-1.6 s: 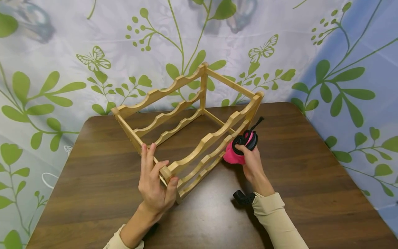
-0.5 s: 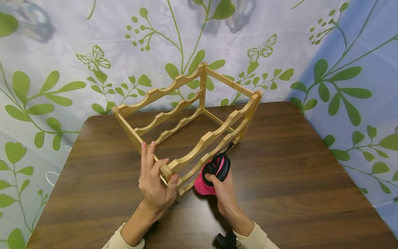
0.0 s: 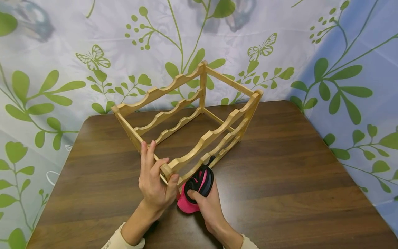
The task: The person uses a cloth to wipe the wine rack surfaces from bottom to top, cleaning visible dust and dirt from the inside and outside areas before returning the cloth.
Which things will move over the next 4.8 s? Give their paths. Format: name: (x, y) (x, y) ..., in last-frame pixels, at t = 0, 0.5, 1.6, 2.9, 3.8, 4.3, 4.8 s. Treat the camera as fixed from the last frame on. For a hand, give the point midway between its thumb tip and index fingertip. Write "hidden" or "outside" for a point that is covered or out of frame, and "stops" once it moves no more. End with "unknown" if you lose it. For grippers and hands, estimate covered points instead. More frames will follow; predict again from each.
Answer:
wooden wine rack: (188, 128) (188, 127) (189, 128) (184, 130) (182, 129) (179, 129) (176, 129)
pink and black cloth: (195, 190) (201, 185) (229, 163) (261, 127) (244, 146) (235, 160) (233, 162)
left hand: (172, 167) (173, 167) (170, 169) (141, 158) (129, 154) (119, 150) unknown
right hand: (196, 181) (205, 177) (236, 158) (268, 115) (248, 139) (241, 151) (237, 153)

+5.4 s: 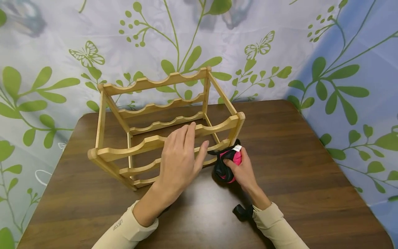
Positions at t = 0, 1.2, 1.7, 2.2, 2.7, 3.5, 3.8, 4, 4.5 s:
wooden wine rack: (168, 128) (156, 130) (155, 131) (154, 131) (155, 133) (162, 133) stops
pink and black cloth: (227, 163) (247, 139) (240, 139) (234, 139) (227, 130) (233, 123) (233, 126) (232, 135) (244, 146)
left hand: (202, 132) (185, 142) (183, 142) (177, 144) (169, 148) (163, 151) (163, 150) (163, 149) (160, 145)
right hand: (231, 154) (253, 136) unknown

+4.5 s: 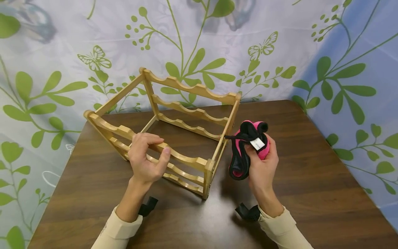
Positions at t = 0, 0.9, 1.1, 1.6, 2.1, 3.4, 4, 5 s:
wooden wine rack: (168, 132) (168, 132) (168, 131) (169, 132) (169, 132) (169, 133) (183, 137) (221, 140)
pink and black cloth: (249, 146) (231, 146) (229, 149) (225, 166) (221, 186) (222, 162) (210, 140) (220, 99)
left hand: (166, 145) (214, 164) (215, 164) (214, 164) (214, 164) (204, 169) (193, 185) (196, 187)
right hand: (252, 138) (232, 139) (230, 141) (224, 157) (217, 176) (224, 150) (213, 136) (226, 94)

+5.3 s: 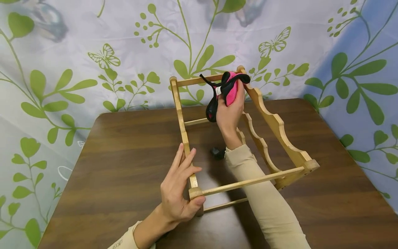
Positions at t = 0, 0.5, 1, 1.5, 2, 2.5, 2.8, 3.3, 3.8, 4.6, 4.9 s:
pink and black cloth: (226, 93) (220, 90) (192, 96) (193, 97) (219, 96) (224, 117) (221, 119) (218, 120) (200, 124) (202, 124) (211, 123)
right hand: (233, 86) (228, 83) (194, 89) (194, 89) (225, 91) (233, 110) (232, 111) (224, 113) (198, 121) (202, 121) (216, 119)

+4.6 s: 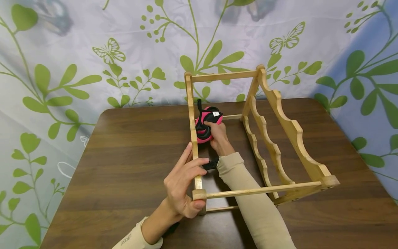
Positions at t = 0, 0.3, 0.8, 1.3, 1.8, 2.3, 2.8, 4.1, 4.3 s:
pink and black cloth: (208, 123) (217, 122) (227, 117) (206, 92) (199, 96) (204, 124) (216, 152) (208, 130) (215, 122)
right hand: (208, 120) (223, 118) (234, 108) (207, 88) (199, 91) (202, 118) (211, 147) (208, 123) (216, 113)

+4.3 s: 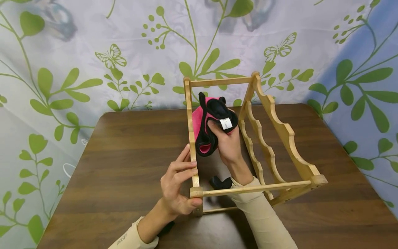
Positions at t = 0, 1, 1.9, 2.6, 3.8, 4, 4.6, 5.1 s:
pink and black cloth: (212, 124) (195, 120) (199, 136) (200, 159) (203, 153) (204, 141) (203, 131) (200, 136)
right hand: (213, 116) (193, 113) (196, 129) (199, 154) (201, 150) (205, 134) (202, 124) (198, 133)

